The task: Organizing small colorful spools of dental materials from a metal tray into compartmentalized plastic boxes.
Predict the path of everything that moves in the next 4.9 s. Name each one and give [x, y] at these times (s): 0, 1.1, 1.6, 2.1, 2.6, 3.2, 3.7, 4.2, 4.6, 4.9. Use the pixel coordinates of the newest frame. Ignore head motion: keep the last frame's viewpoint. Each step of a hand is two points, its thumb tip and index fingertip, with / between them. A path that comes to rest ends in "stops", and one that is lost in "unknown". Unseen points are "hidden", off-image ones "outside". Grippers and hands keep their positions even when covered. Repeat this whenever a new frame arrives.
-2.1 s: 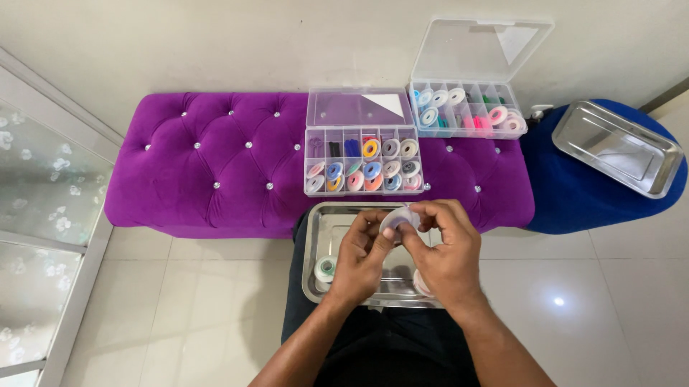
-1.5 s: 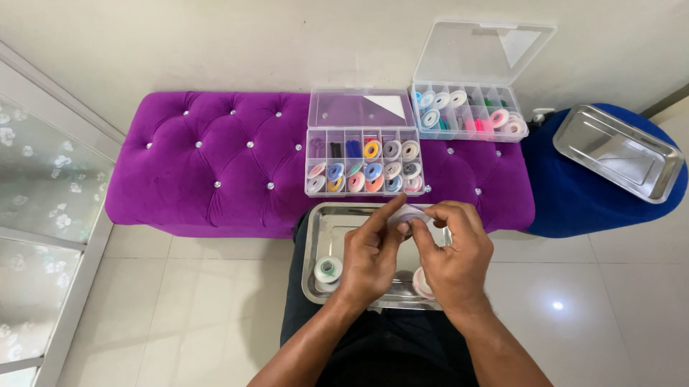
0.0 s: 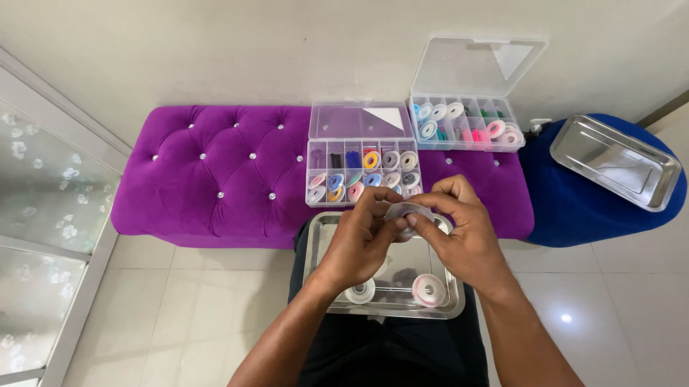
purple spool with yellow label: [409, 217] [410, 216] [413, 218] [400, 216] [384, 207] [357, 156] [353, 161] stops
left hand: [403, 221]/[398, 201] [405, 219]/[404, 197] [405, 224]/[407, 204] [393, 225]/[393, 211] [374, 223]/[378, 211] [379, 226]/[371, 201] [371, 215]/[365, 198] [342, 244]/[345, 232] [326, 288]/[338, 261] [334, 290]/[341, 263]
right hand: [409, 219]/[407, 201] [420, 206]/[411, 197] [443, 196]/[432, 191] [414, 219]/[409, 209] [398, 211]/[390, 203] [364, 158]/[364, 151] [376, 158]/[378, 156] [377, 260]/[370, 237] [374, 276]/[371, 245] [358, 294]/[371, 280]

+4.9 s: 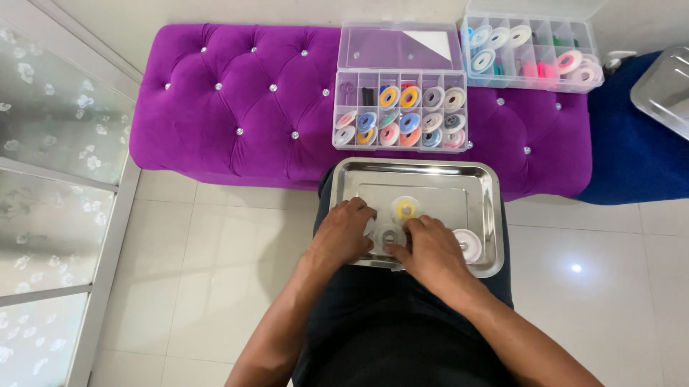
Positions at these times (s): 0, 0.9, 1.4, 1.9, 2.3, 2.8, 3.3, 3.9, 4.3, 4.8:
gray spool with yellow label: [390, 238] [439, 200] [447, 195] [459, 195] [459, 200] [454, 198] [433, 183] [383, 104] [374, 88] [353, 105]
left hand: [365, 243]/[374, 215] [436, 206]/[432, 179] [442, 212]/[437, 178] [446, 205]/[448, 159] [449, 212]/[456, 176] [442, 205]/[448, 178] [422, 205]/[437, 190] [383, 222]/[379, 198] [382, 239]/[382, 210] [368, 249]/[377, 215]
right hand: [391, 249]/[406, 235] [445, 199]/[463, 191] [449, 201]/[459, 188] [459, 199]/[467, 191] [459, 204]/[465, 189] [487, 188]/[479, 175] [446, 190]/[446, 168] [387, 105]/[390, 92] [377, 90]/[383, 81] [364, 101]/[364, 97]

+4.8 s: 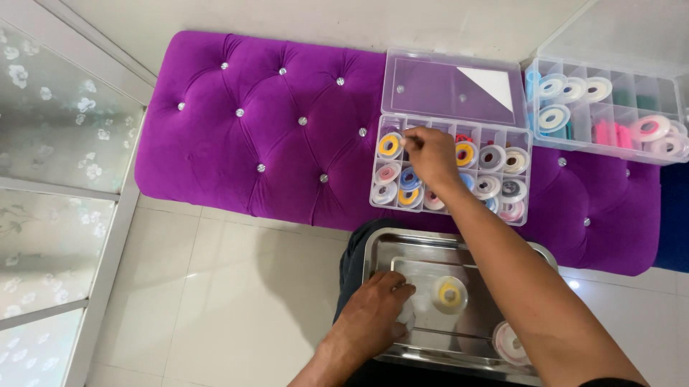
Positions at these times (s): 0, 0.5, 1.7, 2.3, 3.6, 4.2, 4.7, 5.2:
green spool with pink label: hidden [397, 281] outside [585, 379] [484, 288] [522, 188] [490, 147] [490, 148]
left hand: [400, 331]/[413, 292] [413, 296]/[410, 257] outside/[561, 332] [559, 384]/[557, 340] [467, 302]/[468, 295] [449, 290]/[445, 260] [441, 297]/[436, 273] [444, 298]/[436, 271]
right hand: [403, 140]/[403, 134] [486, 240]/[485, 229] outside/[628, 363] outside/[611, 361] [492, 303]/[496, 275] [529, 195]/[542, 179] [490, 144]/[502, 138] [498, 145]/[506, 154]

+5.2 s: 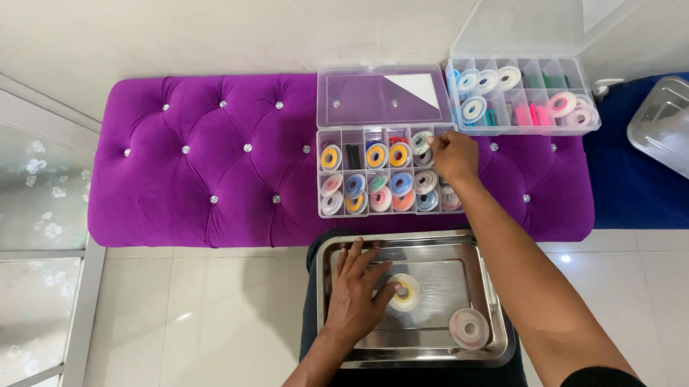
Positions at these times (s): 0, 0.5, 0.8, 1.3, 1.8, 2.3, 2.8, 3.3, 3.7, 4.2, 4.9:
green spool with pink label: [423, 142] [421, 140] [422, 140] [419, 140] [419, 137] [537, 78] [533, 86] [544, 75] stops
white spool with pink rim: [469, 329] [469, 329] [469, 329] [469, 329] [469, 329] [469, 329] [469, 329] [469, 329] [469, 329] [450, 303] [451, 285]
left hand: [398, 287]/[388, 264] [398, 288]/[387, 266] [398, 287]/[387, 266] [399, 286]/[389, 267] [400, 282]/[392, 263] [382, 266]/[371, 247] [384, 264]/[378, 246] [402, 262]/[396, 238] [422, 309]/[417, 266] [420, 321]/[422, 272] [448, 314]/[446, 283]
right hand: [429, 138]/[439, 145] [432, 146]/[442, 151] [426, 143]/[440, 146] [422, 146]/[435, 146] [414, 143]/[430, 132] [551, 79]/[552, 76] [547, 82]/[550, 79] [564, 95]/[559, 87] [486, 288]/[477, 265] [457, 319]/[454, 302] [475, 308]/[471, 293]

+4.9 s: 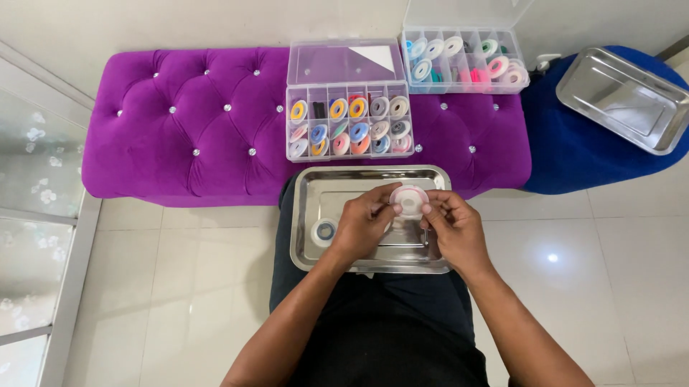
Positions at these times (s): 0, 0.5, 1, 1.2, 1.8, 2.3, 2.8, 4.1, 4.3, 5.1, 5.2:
white spool with pink rim: [409, 201] [410, 201] [412, 202] [412, 202] [415, 205] [412, 205] [410, 203] [328, 112] [328, 114] [320, 114] [320, 114]
left hand: [400, 207]/[399, 186] [402, 206]/[401, 184] [406, 209]/[405, 187] [407, 210]/[406, 188] [409, 211]/[408, 190] [405, 212]/[405, 190] [402, 209]/[401, 189] [382, 210]/[385, 199] [380, 211]/[385, 201] [340, 250]/[336, 220] [341, 249]/[335, 217]
right hand: [424, 206]/[421, 198] [427, 205]/[425, 196] [428, 209]/[426, 200] [430, 209]/[426, 199] [427, 214]/[427, 201] [422, 212]/[422, 200] [420, 211]/[420, 197] [331, 112]/[334, 105] [333, 113]/[335, 106] [372, 240]/[376, 207] [373, 241]/[379, 208]

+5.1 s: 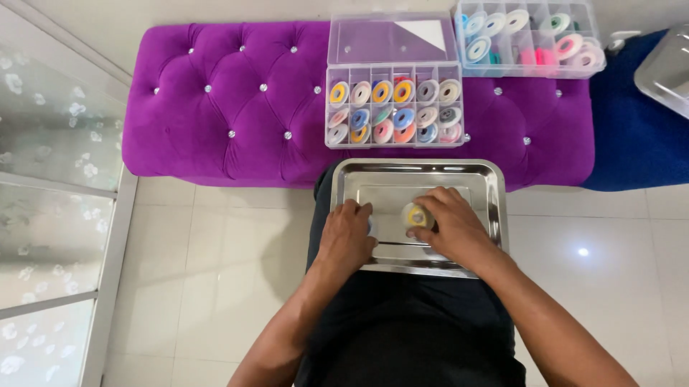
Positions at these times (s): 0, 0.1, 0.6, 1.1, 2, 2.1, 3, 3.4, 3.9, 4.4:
white spool with dark blue-gray center: [368, 226] [370, 226] [397, 196] [464, 187] [495, 197] [495, 195] [425, 204] [431, 202] [429, 198] [434, 96]
left hand: [373, 243]/[371, 211] [374, 241]/[369, 208] [408, 203]/[399, 175] [459, 209]/[452, 161] [475, 211]/[483, 192] [474, 210]/[481, 192] [421, 226]/[408, 187] [436, 255]/[430, 214] [425, 235]/[414, 205] [425, 229]/[424, 201]
right hand: [409, 235]/[414, 201] [410, 237]/[418, 202] [424, 238]/[430, 197] [484, 205]/[486, 187] [495, 208]/[517, 196] [493, 206]/[514, 195] [432, 208]/[435, 190] [439, 201]/[442, 188] [438, 196]/[440, 184] [437, 97]/[447, 86]

